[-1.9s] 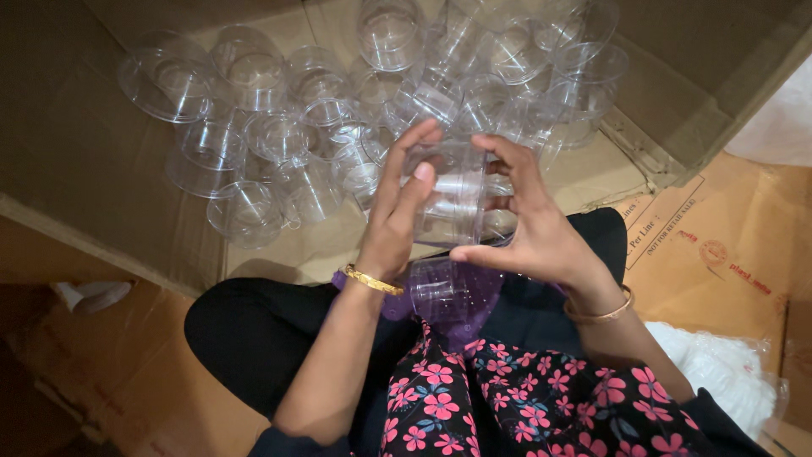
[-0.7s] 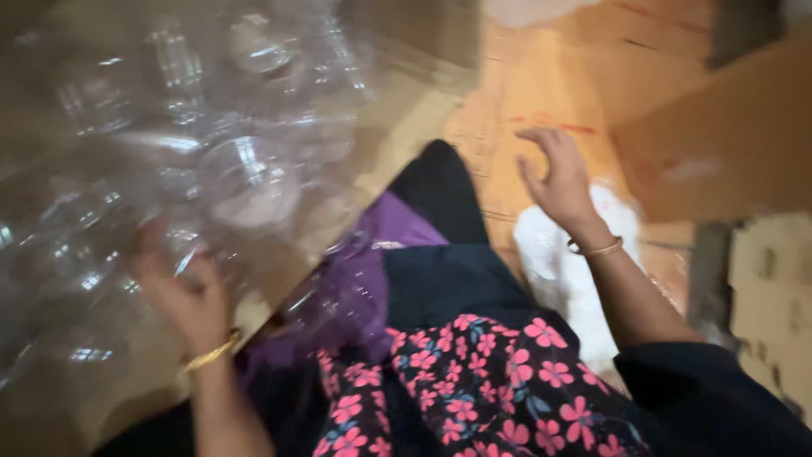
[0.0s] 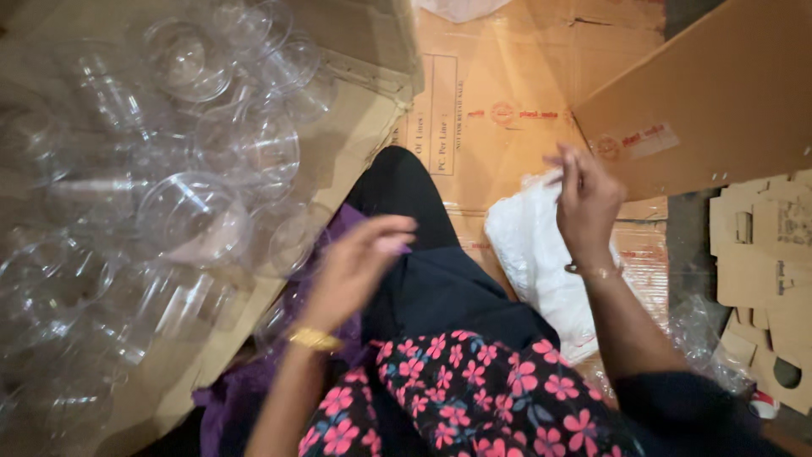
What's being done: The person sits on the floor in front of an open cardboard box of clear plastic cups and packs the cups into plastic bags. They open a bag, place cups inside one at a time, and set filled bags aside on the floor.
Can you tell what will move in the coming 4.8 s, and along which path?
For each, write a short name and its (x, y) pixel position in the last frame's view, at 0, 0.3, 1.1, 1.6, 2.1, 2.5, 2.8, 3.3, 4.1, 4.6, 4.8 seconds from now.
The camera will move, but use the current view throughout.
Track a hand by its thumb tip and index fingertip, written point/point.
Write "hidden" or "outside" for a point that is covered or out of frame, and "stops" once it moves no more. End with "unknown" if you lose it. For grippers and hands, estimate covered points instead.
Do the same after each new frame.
bunch of white plastic bags: (539, 260) (539, 260) (520, 224) (522, 235) (523, 245) (524, 243) (524, 244) (513, 231) (404, 72) (253, 292) (216, 312)
left hand: (393, 252)/(398, 230) (448, 260)/(451, 242) (484, 193)/(472, 169) (486, 195)/(481, 179) (489, 195)/(480, 175) (488, 195)/(479, 174) (493, 199)/(483, 171) (504, 205)/(496, 180) (386, 178)/(346, 147) (303, 237)/(311, 227) (285, 255)/(296, 240)
right hand: (567, 164)/(562, 157) (527, 237)/(542, 229) (512, 147)/(500, 139) (512, 176)/(504, 172) (500, 187)/(501, 186) (504, 188)/(503, 186) (504, 190)/(507, 187) (505, 139)/(508, 135) outside (337, 141)/(323, 136) (317, 163)/(307, 160)

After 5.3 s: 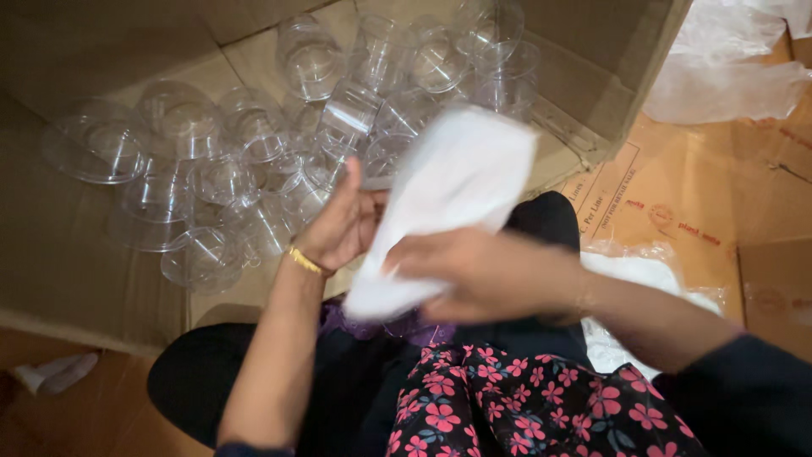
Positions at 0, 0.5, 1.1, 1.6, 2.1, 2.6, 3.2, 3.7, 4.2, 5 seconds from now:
clear plastic cup: (387, 163) (387, 163) (387, 163) (387, 163) (387, 163) (438, 220) (514, 247) (623, 295) hidden hidden
bunch of white plastic bags: (450, 203) (399, 271) (408, 255) (413, 274) (380, 293) (399, 292) (410, 276) (424, 303) (403, 288) (420, 264)
translucent plastic bag: hidden hidden hidden (431, 261) (427, 259) (439, 239) (503, 252) (622, 278) (715, 36) hidden
left hand: (360, 176)/(411, 204) (400, 216)/(405, 219) (387, 180)/(381, 182) (373, 192)/(382, 209) (373, 222)/(360, 227) (393, 203)/(395, 198) (461, 194)/(454, 191) (492, 229)/(472, 224) (398, 192)/(418, 204) (428, 185)/(433, 201)
right hand: (441, 309)/(407, 270) (418, 225)/(408, 177) (439, 192)/(435, 190) (463, 194)/(463, 214) (494, 210)/(491, 206) (486, 198)/(484, 190) (525, 217)/(503, 215) (671, 229)/(646, 232) (702, 58)/(711, 34) (519, 180)/(506, 199)

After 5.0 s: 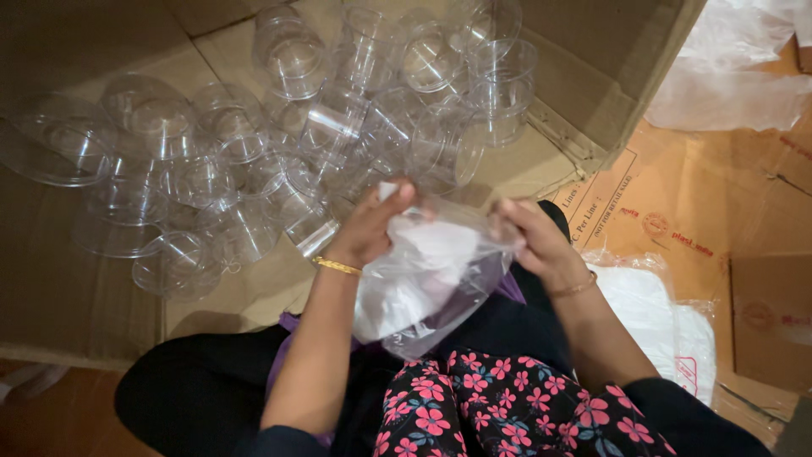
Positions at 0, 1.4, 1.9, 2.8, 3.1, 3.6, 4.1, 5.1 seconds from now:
bunch of white plastic bags: (406, 279) (397, 230) (401, 232) (383, 309) (385, 296) (391, 297) (390, 309) (353, 284)
clear plastic cup: (444, 150) (531, 204) (538, 202) hidden hidden hidden hidden hidden
clear plastic cup: hidden (435, 169) (435, 169) (435, 169) (435, 169) (435, 169) (435, 169) (449, 180)
translucent plastic bag: (450, 273) (526, 241) (541, 213) hidden hidden hidden hidden hidden
translucent plastic bag: hidden hidden hidden hidden hidden hidden (434, 274) (451, 238)
left hand: (415, 198)/(420, 214) (491, 182)/(489, 176) (499, 193)/(495, 188) (372, 200)/(398, 216) (373, 202)/(397, 209) (402, 218)/(402, 221) (413, 222)/(424, 216) (424, 191)/(418, 173)
right hand: (510, 194)/(496, 212) (572, 188)/(569, 186) (569, 202)/(568, 186) outside/(791, 4) (427, 251)/(431, 230) (430, 233)/(433, 226) (461, 218)/(457, 219) (497, 191)/(477, 168)

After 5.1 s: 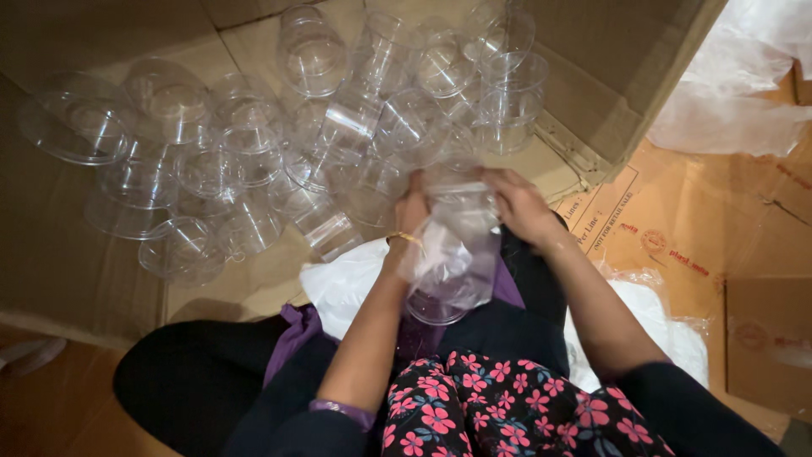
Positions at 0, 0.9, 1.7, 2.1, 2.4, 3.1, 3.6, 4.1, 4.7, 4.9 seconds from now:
bunch of white plastic bags: (353, 282) (398, 264) (301, 273) (304, 270) (343, 257) (364, 252) (423, 240) (431, 264) (396, 248) (409, 240)
clear plastic cup: (454, 184) (519, 220) hidden hidden hidden hidden hidden hidden hidden hidden
clear plastic cup: (440, 292) (440, 292) (440, 292) (455, 271) (559, 197) (461, 157) stops
clear plastic cup: hidden hidden (374, 312) (382, 271) (415, 195) (366, 190) stops
translucent plastic bag: (453, 241) (518, 229) hidden hidden hidden hidden hidden hidden hidden hidden
translucent plastic bag: hidden hidden hidden hidden hidden hidden hidden (470, 241) (472, 216) (472, 194)
left hand: (429, 195)/(424, 177) (477, 178)/(477, 174) (351, 333)/(360, 282) (373, 302)/(365, 252) (422, 229)/(394, 181) (390, 165)/(410, 171) (442, 193)/(444, 182) (436, 189)/(452, 197) (421, 162)/(412, 145) (420, 162)/(418, 153)
right hand: (501, 196)/(483, 172) (557, 191)/(556, 185) (754, 63)/(793, 48) (463, 277)/(465, 222) (569, 194)/(583, 172) (454, 219)/(465, 184) (479, 194)/(472, 185) (508, 184)/(504, 195) (512, 149)/(516, 143) (500, 141)/(502, 140)

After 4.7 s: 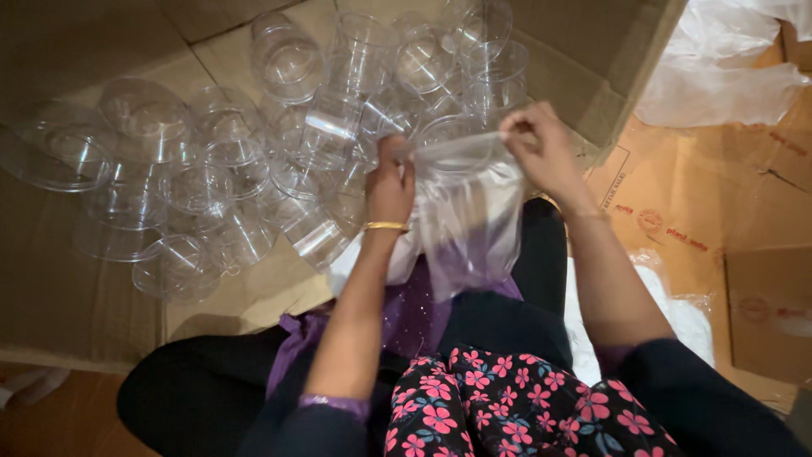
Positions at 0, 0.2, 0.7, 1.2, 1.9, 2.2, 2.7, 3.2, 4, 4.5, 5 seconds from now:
bunch of white plastic bags: (393, 248) (405, 238) (387, 252) (439, 268) (465, 252) (465, 256) (461, 261) (425, 281) (434, 269) (465, 275) (505, 249)
clear plastic cup: (449, 147) (449, 147) (497, 217) hidden hidden hidden hidden hidden hidden hidden hidden
clear plastic cup: hidden hidden hidden hidden (432, 156) (432, 156) (432, 156) (432, 156) (478, 181) (567, 246) hidden
translucent plastic bag: (467, 209) (465, 187) (495, 219) (727, 53) hidden hidden hidden hidden hidden hidden hidden
translucent plastic bag: hidden hidden hidden hidden hidden hidden (491, 227) (459, 258) (489, 212) (547, 253) hidden
left hand: (411, 160)/(401, 143) (410, 159)/(408, 151) (465, 159)/(458, 159) (463, 173)/(462, 185) (468, 169)/(478, 163) (475, 186)/(480, 173) (465, 178)/(468, 186) (420, 213)/(410, 221) (442, 195)/(443, 199) (545, 171)/(534, 173) (521, 153)/(533, 156)
right hand: (501, 139)/(505, 132) (489, 132)/(491, 130) (549, 146)/(503, 158) (755, 58)/(763, 72) (496, 188)/(494, 182) (506, 186)/(503, 180) (525, 177)/(517, 179) (515, 193)/(505, 194) (508, 177)/(504, 164) (609, 199)/(564, 204) unknown

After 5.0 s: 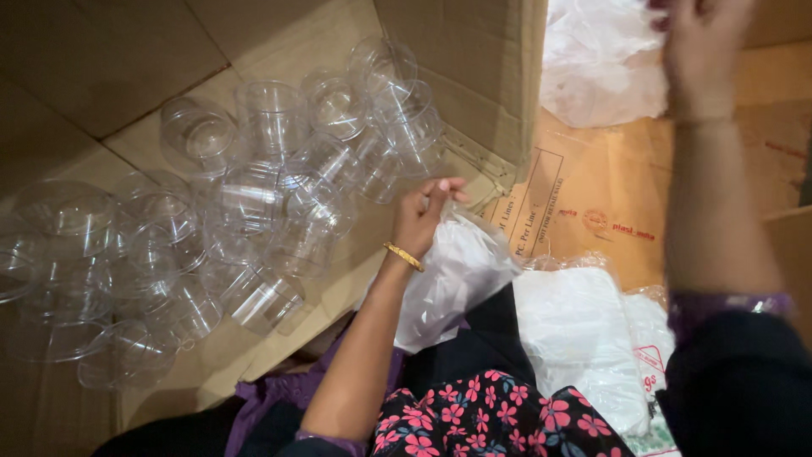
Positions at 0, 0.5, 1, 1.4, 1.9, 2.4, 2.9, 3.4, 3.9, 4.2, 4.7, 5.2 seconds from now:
bunch of white plastic bags: (450, 277) (443, 281) (423, 290) (407, 289) (395, 234) (424, 292) (416, 303) (413, 311) (449, 287) (444, 291) (438, 278) (433, 288)
clear plastic cup: (406, 117) (406, 117) (406, 117) (406, 117) (412, 124) (478, 209) (487, 229) (492, 240) (543, 287) hidden hidden hidden
translucent plastic bag: hidden (474, 243) (459, 238) (448, 230) (437, 174) (483, 226) (511, 276) (510, 271) (546, 277) (645, 2) hidden hidden
left hand: (446, 183)/(460, 182) (449, 194)/(448, 170) (437, 204)/(442, 194) (383, 195)/(389, 193) (382, 128)/(374, 122) (436, 197)/(436, 200) (451, 206)/(448, 209) (454, 222)/(453, 223) (465, 194)/(462, 181) (416, 189)/(426, 189) (427, 192)/(435, 184) (434, 204)/(439, 206)

